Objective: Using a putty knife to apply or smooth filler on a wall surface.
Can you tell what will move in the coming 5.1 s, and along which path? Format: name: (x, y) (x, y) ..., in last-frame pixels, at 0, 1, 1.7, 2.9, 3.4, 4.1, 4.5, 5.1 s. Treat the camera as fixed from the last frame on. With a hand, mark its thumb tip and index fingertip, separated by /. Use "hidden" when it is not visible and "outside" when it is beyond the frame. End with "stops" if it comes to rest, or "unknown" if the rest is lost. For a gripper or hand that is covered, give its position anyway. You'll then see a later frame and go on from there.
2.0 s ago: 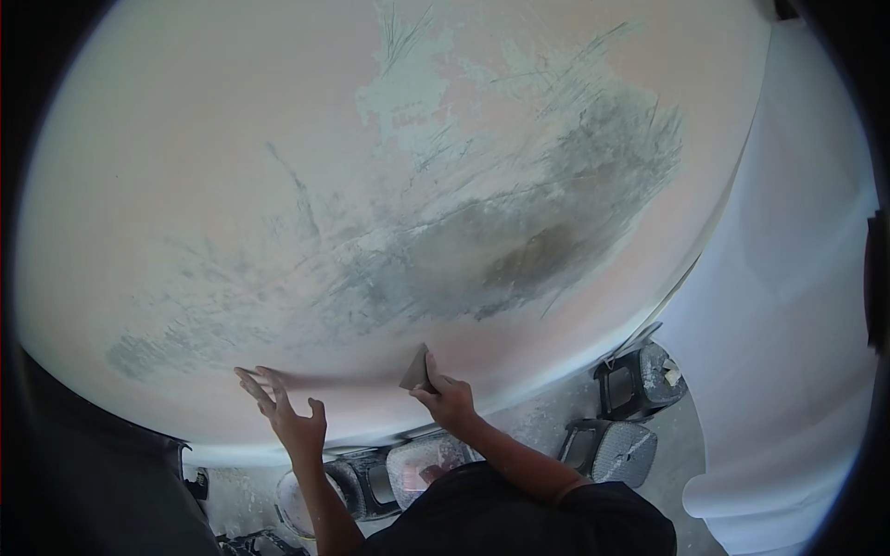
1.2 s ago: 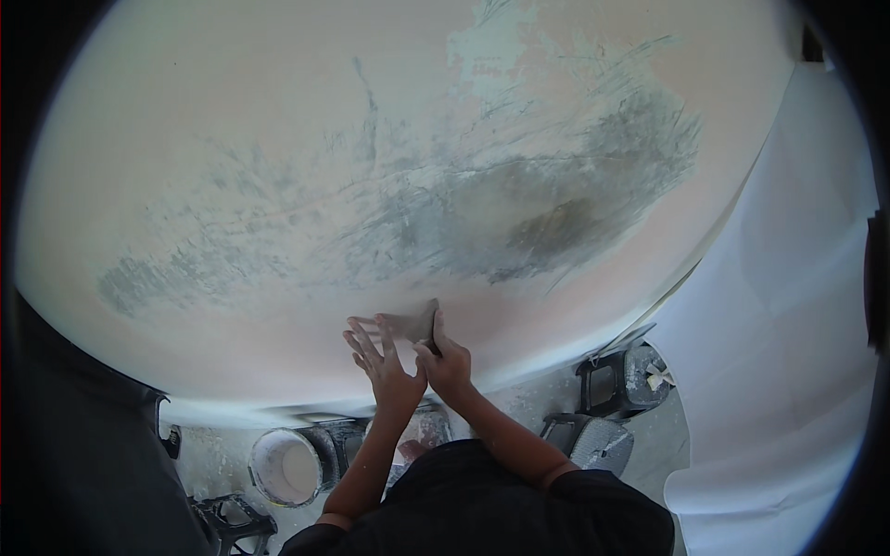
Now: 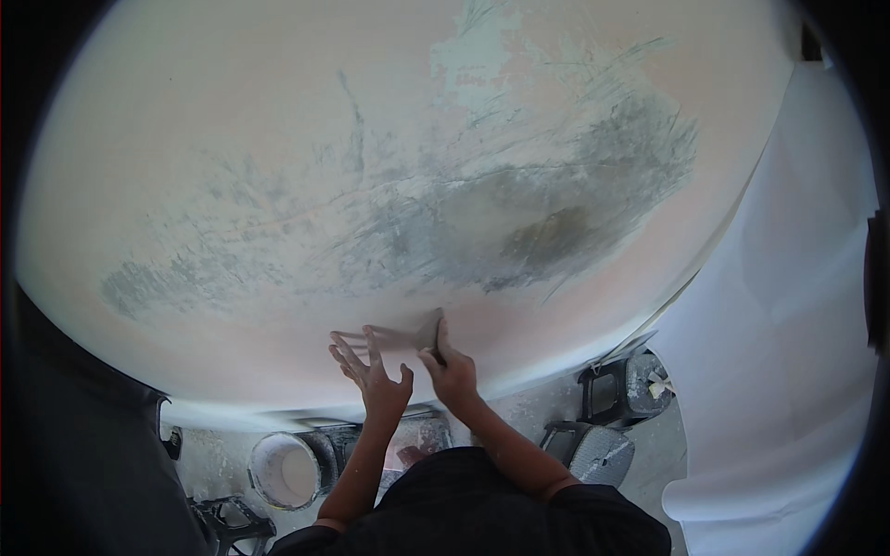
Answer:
metal putty knife: (434, 336) (504, 324) (458, 328) (439, 330) (439, 334) (419, 346) (388, 354) (398, 345)
left hand: (399, 368)/(367, 326) (392, 374)/(366, 334) (447, 368)/(450, 344) (430, 377)/(448, 360) (429, 383)/(441, 362) (420, 390)/(431, 376) (371, 362)/(378, 352) (326, 348)/(326, 344)
right hand: (424, 354)/(443, 319) (470, 339)/(494, 314) (443, 338)/(464, 313) (427, 348)/(445, 318) (424, 350)/(442, 320) (412, 367)/(426, 332) (386, 374)/(389, 335) (390, 366)/(406, 328)

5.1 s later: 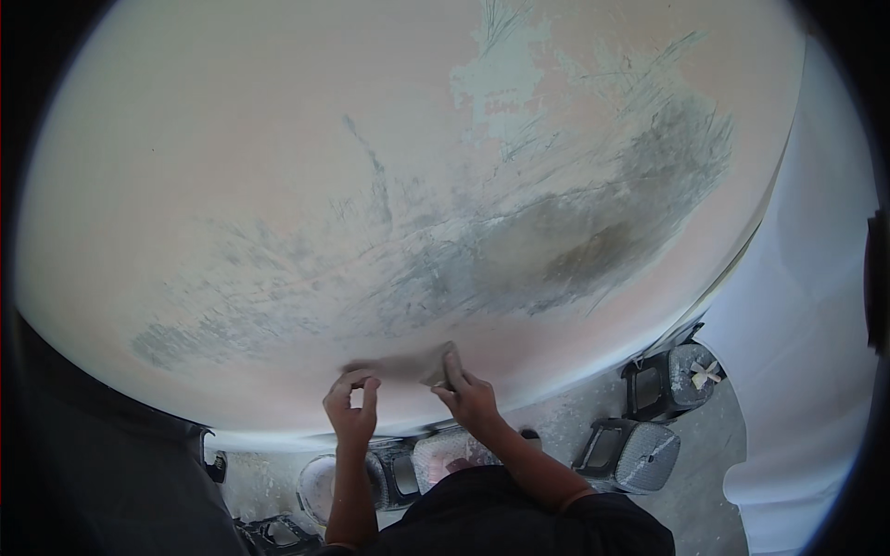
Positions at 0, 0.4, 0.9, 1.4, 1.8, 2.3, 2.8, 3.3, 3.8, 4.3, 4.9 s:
metal putty knife: (441, 370) (445, 368) (492, 342) (434, 371) (482, 350) (463, 358) (503, 342) (453, 367) (500, 346) (453, 366) (456, 366)
left hand: (368, 381)/(368, 377) (330, 369)/(343, 380) stops
right hand: (434, 390)/(448, 352) (450, 381)/(467, 344) (459, 370)/(480, 333) (441, 387)/(453, 348) (465, 372)/(483, 335) (462, 376)/(481, 338) (480, 364)/(502, 329) (462, 378)/(478, 341) (478, 369)/(498, 333) (459, 380)/(475, 341) (463, 379)/(478, 341)

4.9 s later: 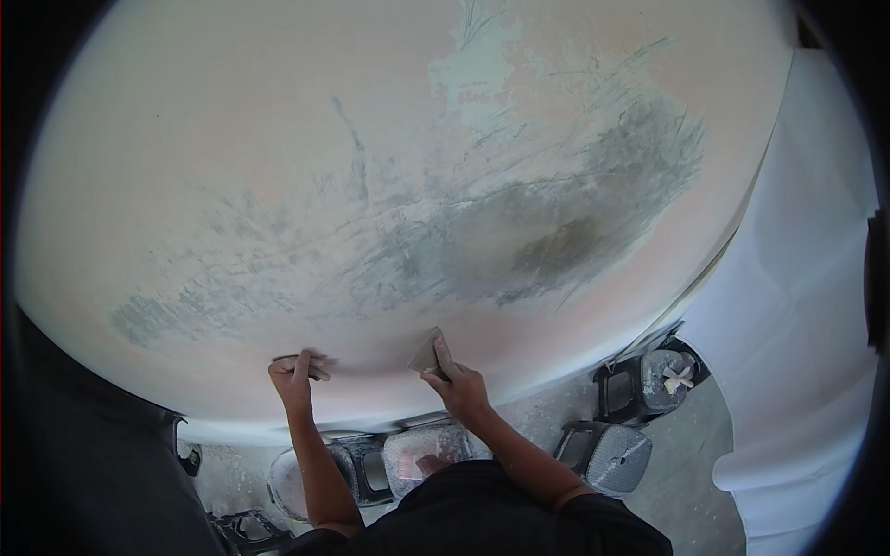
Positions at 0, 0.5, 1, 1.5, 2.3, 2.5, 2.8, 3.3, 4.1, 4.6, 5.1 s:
metal putty knife: (430, 356) (479, 331) (407, 359) (461, 335) (432, 341) (468, 330) (435, 344) (438, 338) (448, 337) (428, 349) (419, 339)
right hand: (436, 369)/(452, 332) (447, 357)/(471, 322) (411, 378)/(424, 337) (430, 364)/(452, 325) (419, 365)/(436, 332) (443, 356)/(465, 324) (437, 362)/(452, 331) (420, 363)/(439, 333) (436, 347)/(454, 324) (418, 359)/(433, 338) (408, 350)/(423, 326)

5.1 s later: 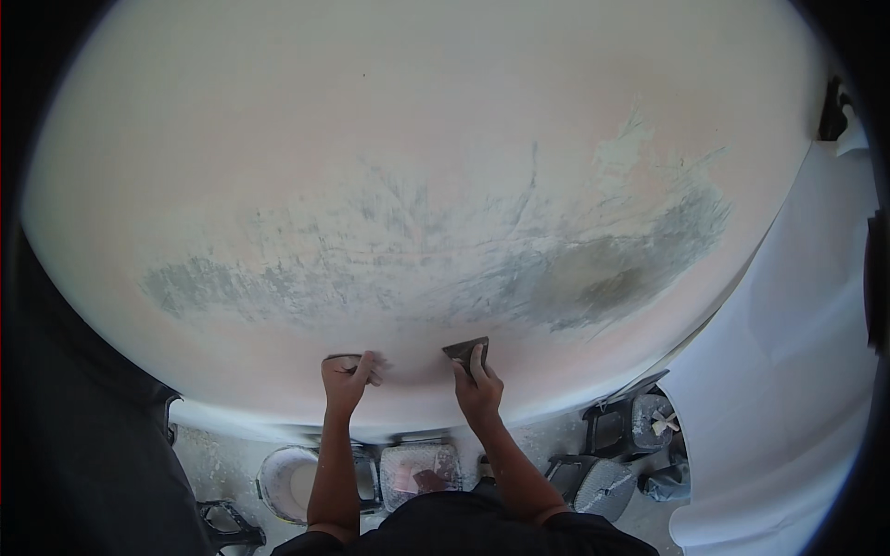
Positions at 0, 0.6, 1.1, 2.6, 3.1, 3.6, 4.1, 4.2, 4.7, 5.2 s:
metal putty knife: (467, 353) (530, 351) (516, 355) (551, 363) (553, 361) (571, 346) (560, 354) (563, 353) (561, 357) (567, 350)
left hand: (369, 353)/(378, 366) (361, 353)/(372, 366) (354, 354)/(364, 370) (342, 353)/(348, 375) stops
right hand: (455, 362)/(473, 342) (514, 359)/(538, 342) (501, 360)/(523, 342) (539, 363)/(560, 350) (541, 367)/(562, 353) (555, 354)/(576, 341) (548, 362)/(568, 348) (550, 358)/(570, 345) stops

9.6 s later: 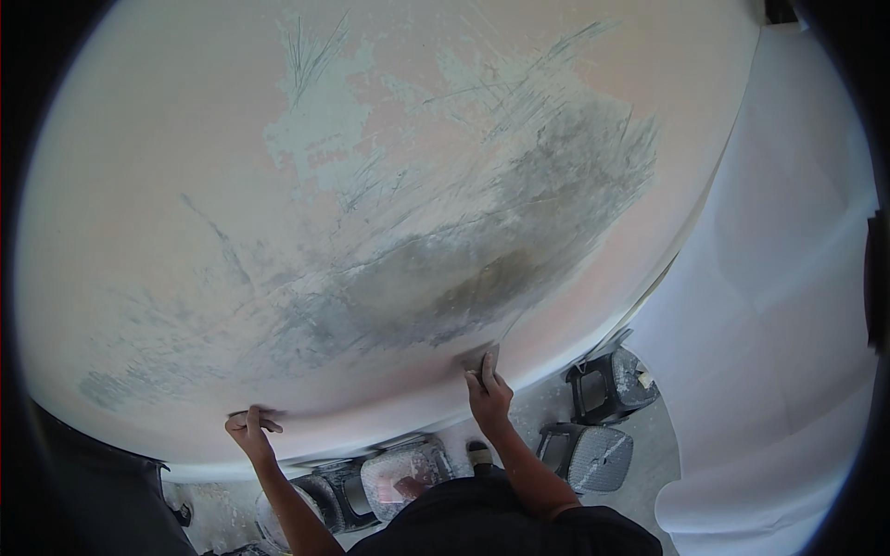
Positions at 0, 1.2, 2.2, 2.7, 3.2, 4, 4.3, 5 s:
metal putty knife: (480, 360) (442, 394) (360, 398) (343, 394) (356, 371) (401, 353) (418, 348) (384, 380)
left hand: (251, 404)/(264, 421) (252, 401)/(271, 412) (319, 440)/(319, 434) (348, 521)/(345, 513) (364, 538)/(362, 532) (307, 399)/(279, 378) (307, 399)/(277, 375) (314, 403)/(278, 378)
right hand: (466, 373)/(483, 351) (439, 419)/(448, 378) (369, 425)/(361, 385) (361, 408)/(363, 380) (350, 402)/(355, 373) (375, 388)/(392, 353) (396, 381)/(411, 348) (381, 400)/(390, 377)

